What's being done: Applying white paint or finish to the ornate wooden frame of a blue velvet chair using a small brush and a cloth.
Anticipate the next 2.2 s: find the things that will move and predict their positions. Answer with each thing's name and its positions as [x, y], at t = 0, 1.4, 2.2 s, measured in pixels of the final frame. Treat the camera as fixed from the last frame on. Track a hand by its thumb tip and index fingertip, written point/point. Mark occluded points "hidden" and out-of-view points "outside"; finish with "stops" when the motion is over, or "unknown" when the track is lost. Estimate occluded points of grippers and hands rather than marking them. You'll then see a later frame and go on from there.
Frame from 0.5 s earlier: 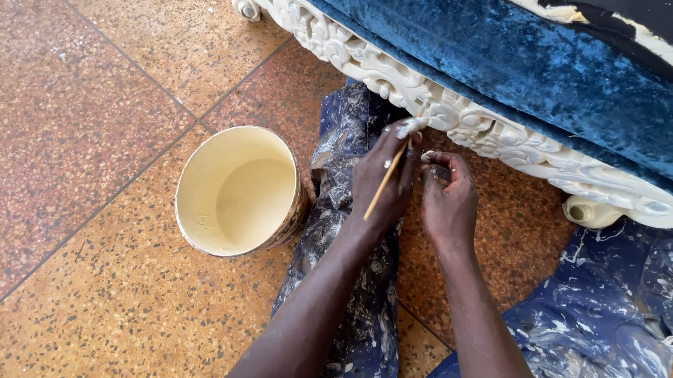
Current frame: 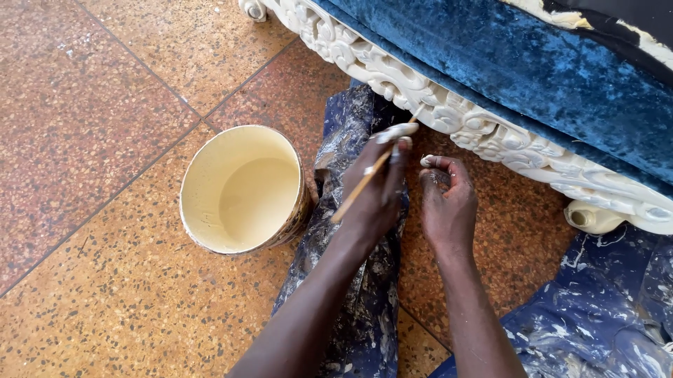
thin wooden paintbrush: [379, 164] [73, 213] [338, 121]
left hand: [403, 147]/[409, 137] [80, 200]/[118, 195] [360, 99]/[368, 102]
right hand: [427, 176]/[425, 164] [315, 176]/[320, 161] [405, 165]/[421, 150]

